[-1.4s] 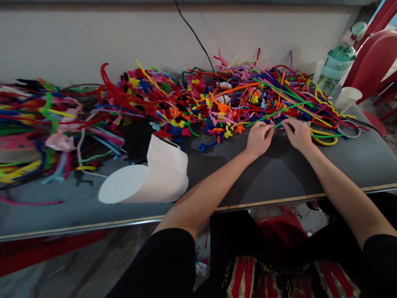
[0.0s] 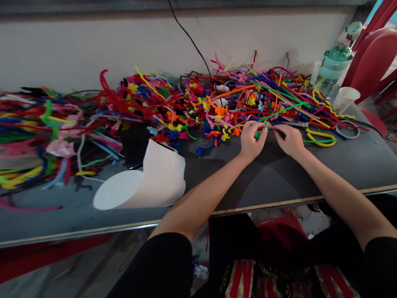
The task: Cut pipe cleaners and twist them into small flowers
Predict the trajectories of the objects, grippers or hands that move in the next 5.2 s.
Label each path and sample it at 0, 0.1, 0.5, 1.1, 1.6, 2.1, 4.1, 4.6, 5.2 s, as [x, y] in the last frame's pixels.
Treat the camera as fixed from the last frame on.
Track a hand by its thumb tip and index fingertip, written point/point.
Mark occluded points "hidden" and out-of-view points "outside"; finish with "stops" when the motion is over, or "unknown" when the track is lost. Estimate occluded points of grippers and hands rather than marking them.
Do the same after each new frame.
green pipe cleaner: [270, 127] [270, 127] [271, 127] [272, 128] [274, 129] [273, 131] [275, 127] [271, 128] [299, 145]
left hand: [267, 127]/[268, 128] [267, 127]/[268, 132] [266, 125]/[269, 131] [271, 131]/[272, 127] stops
right hand: [275, 131]/[269, 129] [276, 129]/[271, 127] [276, 128]/[271, 127] [276, 131]/[272, 128] [276, 132]/[271, 130] [274, 136]/[271, 133] [273, 129]/[273, 135] [271, 131]/[271, 137] [268, 129]/[268, 131]

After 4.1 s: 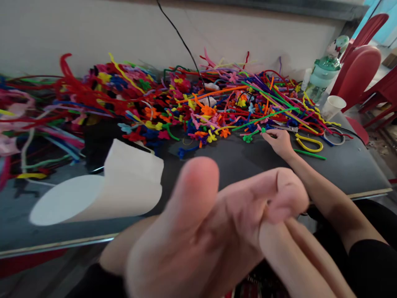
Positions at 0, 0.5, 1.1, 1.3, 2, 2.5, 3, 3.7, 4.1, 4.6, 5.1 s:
green pipe cleaner: [264, 131] [259, 132] [288, 151] [259, 130] [257, 151] [259, 138] [258, 148] [256, 134] [256, 131] [253, 133] [261, 134]
right hand: [262, 133]/[262, 138] [260, 135]/[260, 140] [257, 132]/[257, 134] [259, 133]/[257, 137] [256, 152]/[256, 153] [257, 139]/[255, 141] [256, 149]/[257, 152] [254, 138]/[254, 143] [257, 135]/[257, 138] [259, 135]/[254, 132] [261, 131]/[260, 131]

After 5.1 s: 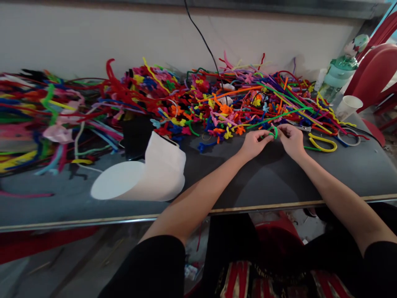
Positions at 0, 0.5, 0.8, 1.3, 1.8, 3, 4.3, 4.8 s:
green pipe cleaner: [275, 132] [271, 130] [272, 131] [277, 149] [277, 145] [276, 143] [278, 138] [271, 133]
left hand: [275, 136]/[273, 141] [271, 132]/[269, 139] [267, 130]/[271, 130] [274, 146]/[278, 144] [269, 143]/[268, 147] [269, 137]/[265, 143] [272, 136]/[272, 134] [265, 132]/[266, 134]
right hand: [276, 129]/[274, 130] [273, 135]/[270, 135] [274, 134]/[273, 136] [278, 149]/[278, 151] [274, 147]/[275, 147] [272, 143]/[270, 143] [273, 138]/[273, 140] [277, 133]/[272, 132]

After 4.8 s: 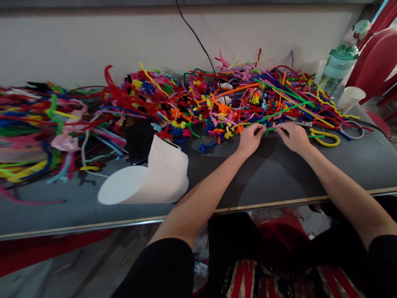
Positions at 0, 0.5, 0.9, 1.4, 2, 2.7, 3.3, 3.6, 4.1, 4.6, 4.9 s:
green pipe cleaner: [271, 130] [276, 132] [272, 128] [273, 129] [275, 140] [276, 139] [277, 137] [278, 138] [272, 138] [272, 143] [272, 139]
left hand: [265, 129]/[266, 131] [277, 136]/[276, 137] [271, 131]/[269, 131] [272, 132]/[270, 128] [271, 135]/[273, 135] [267, 132]/[267, 141] [271, 134]/[269, 136] [269, 134]/[269, 139] [272, 133]/[269, 137] [275, 140]/[270, 141] [273, 133]/[272, 138]
right hand: [278, 129]/[272, 128] [277, 133]/[272, 132] [274, 133]/[271, 135] [273, 133]/[273, 136] [275, 139]/[276, 142] [275, 138]/[272, 139] [274, 139]/[273, 140] [274, 138]/[272, 138] [272, 138]/[272, 141] [272, 143]/[273, 145] [271, 139]/[273, 142]

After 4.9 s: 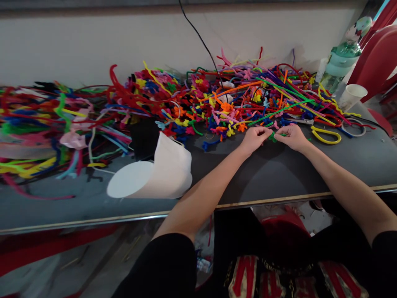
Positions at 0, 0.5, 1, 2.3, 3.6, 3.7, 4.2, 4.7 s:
green pipe cleaner: [273, 137] [271, 128] [277, 135] [271, 125] [276, 140] [276, 140] [279, 150] [279, 136]
left hand: [274, 131]/[273, 135] [266, 126]/[266, 129] [277, 136]/[276, 137] [271, 125]/[271, 127] [269, 137]/[276, 134] [270, 137]/[277, 136] [274, 145]/[275, 144] [271, 131]/[266, 138]
right hand: [273, 137]/[274, 139] [279, 129]/[275, 127] [277, 126]/[277, 125] [273, 128]/[272, 129] [277, 140]/[276, 142] [277, 141]/[276, 143] [277, 150]/[276, 151] [274, 139]/[272, 137]

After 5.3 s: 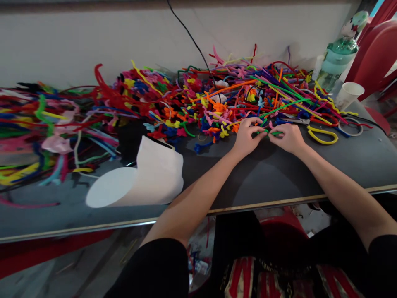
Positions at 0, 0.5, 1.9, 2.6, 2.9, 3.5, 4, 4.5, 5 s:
green pipe cleaner: [272, 133] [265, 131] [267, 128] [271, 134] [269, 129] [270, 131] [266, 127] [270, 135] [271, 142]
left hand: [267, 133]/[265, 133] [263, 129]/[265, 130] [264, 126]/[264, 128] [270, 132]/[269, 133] [267, 128]/[266, 129] [269, 128]/[268, 129] [267, 127]/[266, 128] [265, 130]/[271, 131] [269, 137]/[270, 139]
right hand: [270, 136]/[268, 136] [267, 131]/[268, 133] [275, 125]/[270, 124] [268, 128]/[267, 130] [272, 130]/[267, 131] [272, 136]/[271, 134] [267, 132]/[268, 132] [269, 135]/[272, 136] [270, 142]/[273, 143]

